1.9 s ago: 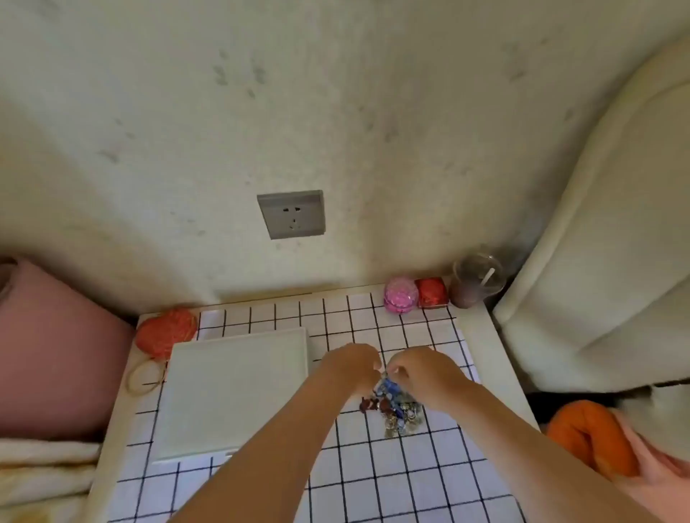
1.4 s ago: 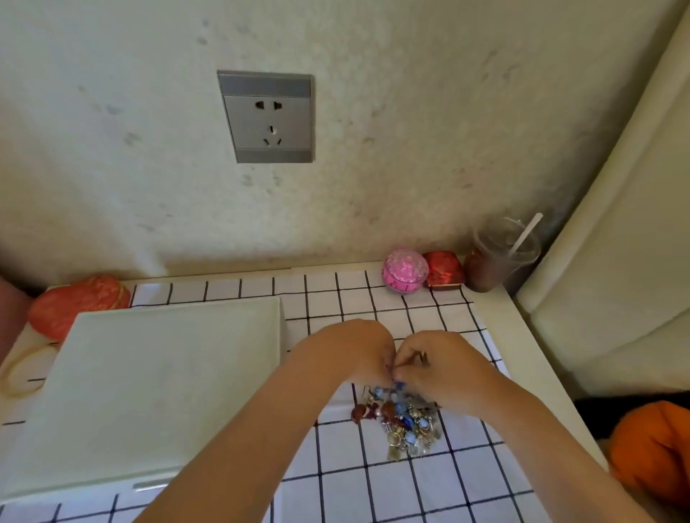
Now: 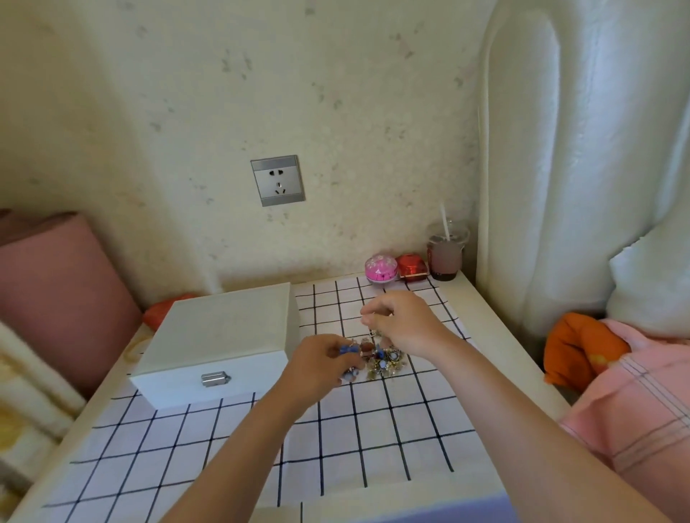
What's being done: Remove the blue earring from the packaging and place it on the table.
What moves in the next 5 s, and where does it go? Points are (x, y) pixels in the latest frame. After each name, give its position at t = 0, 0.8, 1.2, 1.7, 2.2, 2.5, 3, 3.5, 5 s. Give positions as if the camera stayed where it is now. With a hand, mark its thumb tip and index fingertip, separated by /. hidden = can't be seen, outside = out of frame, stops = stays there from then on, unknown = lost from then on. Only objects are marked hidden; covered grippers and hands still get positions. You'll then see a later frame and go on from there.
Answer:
blue flower dangle earring: (349, 360) (337, 416) (337, 416) (337, 416) (337, 416) (338, 416) (306, 408) (241, 446) (181, 460)
blue flower dangle earring: (383, 360) (385, 352) (376, 328) (369, 333) (344, 357) (304, 414) (272, 428) (203, 456) (168, 462)
left hand: (357, 359)/(360, 359) (354, 370)/(359, 355) (380, 334)/(376, 323) (371, 343)/(369, 328) (345, 364)/(346, 347) (301, 407)/(309, 403) (267, 412)/(272, 399) (211, 459)/(223, 452) (161, 474)/(175, 447)
right hand: (363, 319)/(360, 312) (382, 336)/(378, 341) (380, 322)/(376, 323) (384, 332)/(376, 327) (352, 349)/(348, 338) (331, 396)/(329, 387) (307, 399)/(303, 392) (235, 437)/(226, 422) (178, 480)/(174, 452)

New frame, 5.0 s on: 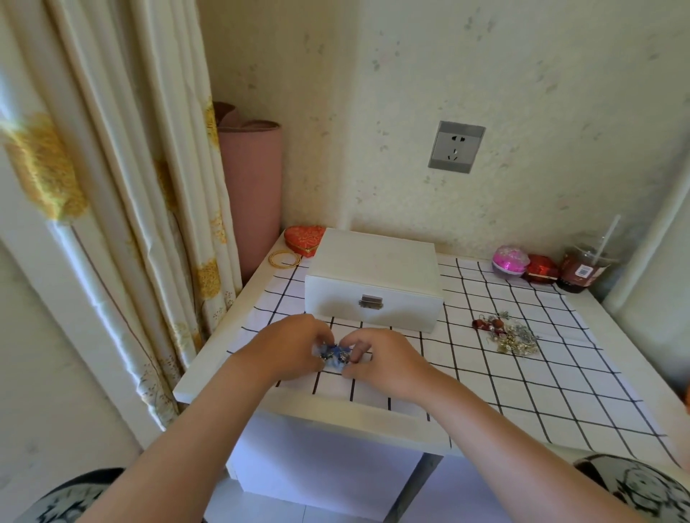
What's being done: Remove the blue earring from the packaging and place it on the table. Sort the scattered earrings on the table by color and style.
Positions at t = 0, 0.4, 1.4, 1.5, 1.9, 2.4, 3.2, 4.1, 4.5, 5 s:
reddish-brown dangle earring: (496, 322) (498, 318) (502, 307) (506, 305) (532, 295) (522, 309) (516, 302) (510, 303) (508, 304) (490, 315)
reddish-brown dangle earring: (480, 325) (480, 325) (480, 325) (480, 325) (492, 334) (496, 339) stops
left hand: (326, 360)/(335, 344) (454, 330)/(464, 323) (474, 312)/(480, 310) (477, 307)/(485, 306) (496, 340)/(491, 325) (517, 309)/(521, 309) (517, 300)/(521, 302) (516, 305)/(512, 299) (515, 308)/(507, 304) (494, 315)/(494, 304)
right hand: (343, 369)/(337, 347) (456, 329)/(448, 320) (504, 305)/(497, 299) (511, 295)/(503, 289) (536, 291)/(524, 287) (530, 306)/(530, 294) (527, 308)/(519, 308) (513, 303)/(513, 301) (512, 309)/(512, 309) (504, 313)/(502, 312)

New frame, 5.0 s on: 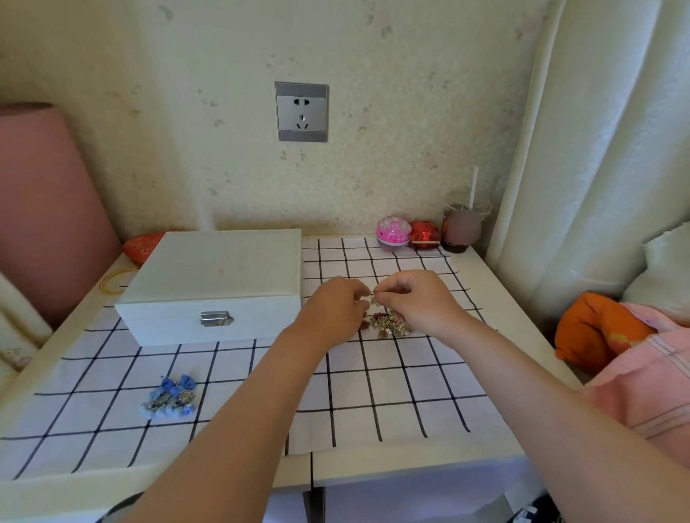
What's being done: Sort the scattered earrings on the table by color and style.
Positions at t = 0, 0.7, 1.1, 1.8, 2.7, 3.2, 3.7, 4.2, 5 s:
reddish-brown dangle earring: (368, 299) (339, 336) (308, 361) (226, 386) (248, 390) (246, 387) stops
reddish-brown dangle earring: (364, 325) (362, 324) (346, 301) (246, 390) (254, 390) hidden hidden hidden hidden
left hand: (367, 300)/(369, 286) (343, 345)/(349, 338) (312, 365)/(317, 355) (222, 386)/(230, 366) (249, 393)/(250, 372) (331, 346)/(340, 331) (387, 321)/(391, 316) (374, 298)/(375, 294) (386, 291)/(383, 286)
right hand: (376, 296)/(373, 295) (364, 321)/(355, 311) (347, 294)/(339, 293) (240, 379)/(242, 382) (260, 392)/(257, 375) (356, 329)/(344, 318) (400, 314)/(389, 314) (395, 302)/(384, 305) (380, 291)/(383, 285)

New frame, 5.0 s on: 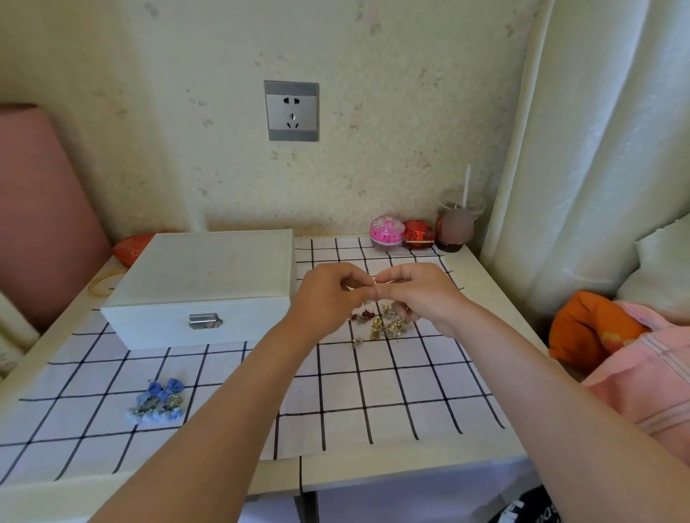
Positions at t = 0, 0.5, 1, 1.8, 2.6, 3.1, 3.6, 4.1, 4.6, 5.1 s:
small gold stud earring: (373, 283) hidden hidden (321, 386) (295, 396) stops
small gold stud earring: hidden hidden (375, 318) (333, 381) (311, 395) stops
left hand: (377, 291)/(374, 286) (364, 337)/(362, 336) (336, 377)/(342, 376) (318, 376)/(327, 363) (292, 391)/(299, 388) (329, 357)/(344, 353) (392, 321)/(398, 314) (387, 292)/(393, 299) (397, 286)/(396, 269) (368, 323)/(370, 317)
right hand: (372, 291)/(374, 286) (376, 314)/(368, 315) (379, 309)/(375, 316) (337, 368)/(337, 378) (308, 396)/(309, 391) (384, 327)/(375, 320) (402, 318)/(392, 318) (399, 289)/(399, 291) (386, 277)/(382, 281) (379, 310)/(370, 310)

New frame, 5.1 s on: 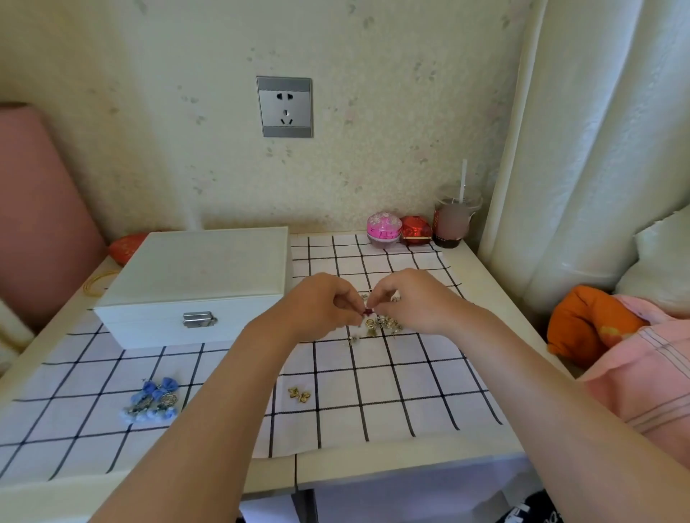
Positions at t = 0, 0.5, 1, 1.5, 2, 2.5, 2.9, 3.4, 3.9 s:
silver hook earring: (361, 315) (351, 388) (348, 388) (348, 388) (348, 388) (348, 388) (350, 384) (353, 378) hidden
round dull-gold earring: hidden hidden (379, 374) (378, 390) stops
round dull-gold earring: hidden hidden hidden hidden hidden (374, 320) (404, 374) (396, 377) (383, 388)
left hand: (363, 320)/(365, 313) (356, 382)/(362, 375) (357, 312)/(364, 302) (344, 310)/(351, 298) (337, 304)/(358, 282) (376, 328)/(377, 318) (393, 364)/(392, 357) (372, 394)/(376, 376) (362, 367)/(367, 365)
right hand: (375, 307)/(366, 307) (368, 334)/(366, 333) (375, 379)/(363, 358) (368, 301)/(359, 304) (363, 305)/(356, 309) (372, 319)/(374, 319) (406, 380)/(402, 374) (394, 388)/(386, 374) (391, 371)/(378, 348)

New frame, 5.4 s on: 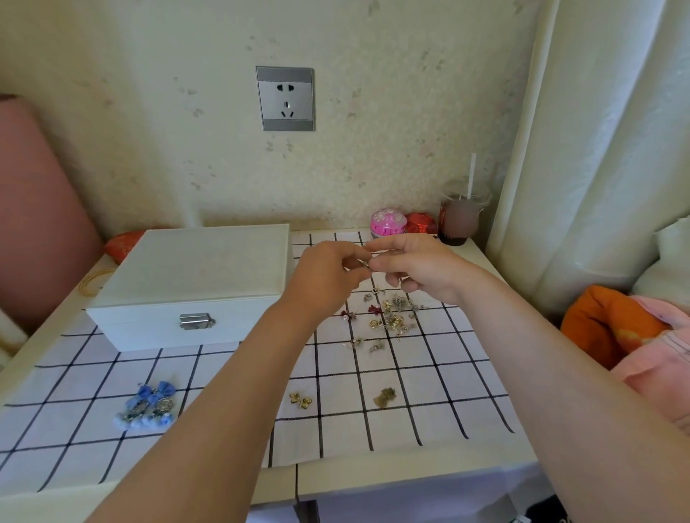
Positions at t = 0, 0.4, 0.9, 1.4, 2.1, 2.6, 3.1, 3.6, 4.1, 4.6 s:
silver hook earring: (354, 265) (357, 275) (355, 307) (346, 361) (343, 375) stops
small silver earring: hidden hidden (380, 285) (432, 371) (423, 364) stops
small silver earring: hidden hidden hidden hidden (372, 290) (363, 280) (427, 349) (432, 359) stops
left hand: (370, 270)/(373, 256) (357, 275)/(363, 268) (360, 315)/(364, 305) (357, 378)/(359, 371) (350, 319)/(360, 319) (356, 339)/(358, 339) (385, 348)/(385, 343) (375, 329)/(374, 325) (375, 321)/(376, 319) (352, 354)/(361, 347)
right hand: (370, 266)/(366, 250) (366, 297)/(360, 295) (371, 283)/(372, 286) (417, 368)/(412, 359) (375, 285)/(365, 286) (363, 271)/(361, 272) (426, 340)/(422, 340) (392, 334)/(385, 325) (374, 334)/(371, 325) (439, 342)/(437, 344)

